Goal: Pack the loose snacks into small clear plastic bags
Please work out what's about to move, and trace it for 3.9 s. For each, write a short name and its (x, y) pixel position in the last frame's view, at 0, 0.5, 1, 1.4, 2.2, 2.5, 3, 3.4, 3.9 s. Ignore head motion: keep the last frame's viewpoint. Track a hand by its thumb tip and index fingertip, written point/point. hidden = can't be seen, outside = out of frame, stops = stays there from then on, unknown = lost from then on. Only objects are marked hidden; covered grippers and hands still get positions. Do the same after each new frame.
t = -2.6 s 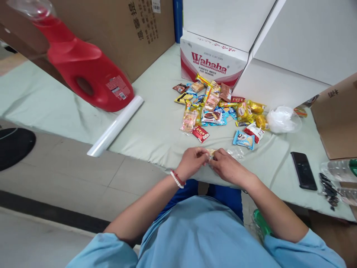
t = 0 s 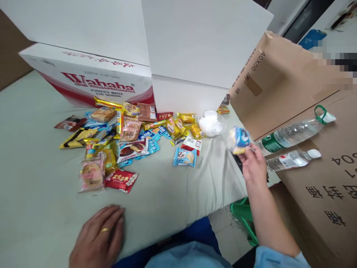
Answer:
clear bag with yellow and blue snacks: (239, 140) (231, 124) (225, 111) stops
small clear plastic bag: hidden hidden hidden (209, 126) (134, 224) (140, 230) (142, 225) (150, 224) (159, 215)

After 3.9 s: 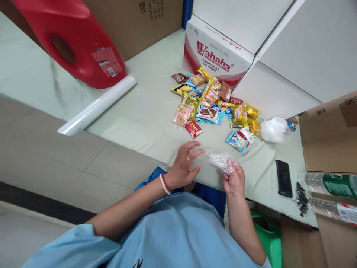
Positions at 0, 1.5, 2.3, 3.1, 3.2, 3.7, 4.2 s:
small clear plastic bag: (215, 162) (202, 155) (211, 165) (202, 162) (202, 159) (198, 161) (198, 161)
white chocolate pie packet: (208, 113) (208, 113) (208, 113) (208, 113) (208, 113) (206, 112) (200, 159)
left hand: (204, 165)/(204, 153) (194, 138)/(188, 145) (197, 145)/(192, 152) (188, 153)/(197, 149) (188, 152)/(195, 143) (191, 164)/(193, 145) (192, 165)/(191, 141)
right hand: (228, 159)/(229, 163) (206, 165)/(212, 155) (227, 153)/(226, 154) (226, 157)/(224, 158) (227, 159)/(225, 160) (213, 118)/(210, 107) (207, 152)/(203, 152)

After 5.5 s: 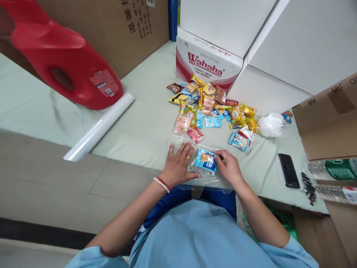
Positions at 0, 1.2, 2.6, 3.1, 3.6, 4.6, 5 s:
small clear plastic bag: (205, 168) (205, 159) (208, 158) (209, 158) (212, 159) (203, 159) (212, 156)
blue cracker packet: (206, 160) (207, 154) (208, 160) (209, 158) (211, 159) (206, 156) (210, 153)
left hand: (200, 173)/(196, 148) (182, 153)/(180, 155) (205, 166)/(205, 166) (203, 152)/(204, 150) (208, 155)/(207, 158) (187, 149)/(184, 145) (209, 158)/(213, 158)
right hand: (215, 154)/(213, 155) (226, 158)/(227, 165) (212, 154)/(209, 154) (216, 158)/(217, 160) (207, 142)/(207, 138) (208, 169)/(197, 165) (212, 178)/(204, 174)

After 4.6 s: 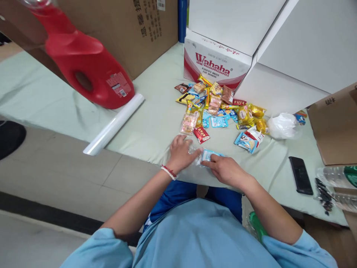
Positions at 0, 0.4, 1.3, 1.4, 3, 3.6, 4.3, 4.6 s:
small clear plastic bag: (208, 159) (217, 156) (207, 153) (208, 156) hidden (303, 117) stops
blue cracker packet: (211, 156) (215, 153) (206, 151) (208, 156) hidden (302, 115) hidden hidden
small clear plastic bag: hidden hidden hidden hidden hidden hidden (291, 126) (298, 122)
left hand: (192, 148)/(189, 144) (213, 158)/(218, 158) (210, 166)/(216, 160) (202, 159)/(205, 153) unknown
right hand: (213, 169)/(202, 164) (216, 178)/(208, 174) (215, 151)/(210, 150) (215, 151)/(210, 150) unknown

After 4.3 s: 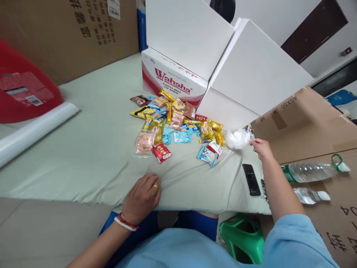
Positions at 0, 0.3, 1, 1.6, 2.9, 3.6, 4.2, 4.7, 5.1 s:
small clear plastic bag: (242, 139) (243, 138) (156, 198) (158, 193) (183, 193) (195, 198) (166, 214) (160, 211) (157, 209)
left hand: (158, 184)/(163, 182) (159, 186)/(164, 184) (169, 181)/(167, 184) (165, 177)/(166, 184) (169, 177)/(167, 183) (192, 184)/(191, 187) (170, 177)/(167, 180) (154, 176)/(155, 180) (146, 167)/(157, 165)
right hand: (248, 138)/(250, 141) (245, 144)/(247, 145) (250, 145)/(248, 145) (175, 187)/(175, 187) (202, 170)/(205, 171) (205, 182)/(206, 177) (193, 183)/(193, 180) (201, 176)/(201, 178) (197, 181)/(196, 174)

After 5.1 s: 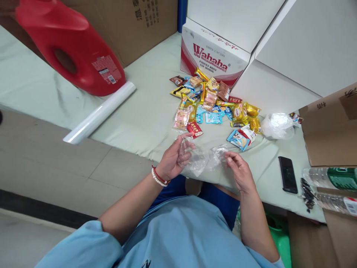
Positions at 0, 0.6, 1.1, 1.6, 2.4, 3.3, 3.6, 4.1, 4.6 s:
small clear plastic bag: (205, 159) (207, 161) (207, 160) (197, 154) (202, 152) (197, 163) stops
light blue Q cake packet: (238, 139) (238, 139) (238, 139) (238, 139) (238, 139) (247, 153) (205, 156) (204, 148) (195, 154)
left hand: (184, 135)/(192, 137) (193, 156)/(189, 155) (192, 149)/(187, 156) (176, 135)/(172, 134) (185, 146)/(188, 142) (190, 172)/(193, 145) (187, 174)/(192, 143) (185, 173)/(187, 143) (184, 173)/(187, 143)
right hand: (227, 158)/(225, 153) (226, 157)/(225, 157) (233, 145)/(234, 147) (224, 152)/(226, 144) (220, 156)/(221, 153) (249, 157)/(250, 151) (215, 164)/(215, 155) (212, 159)/(211, 150) (208, 149)/(210, 152)

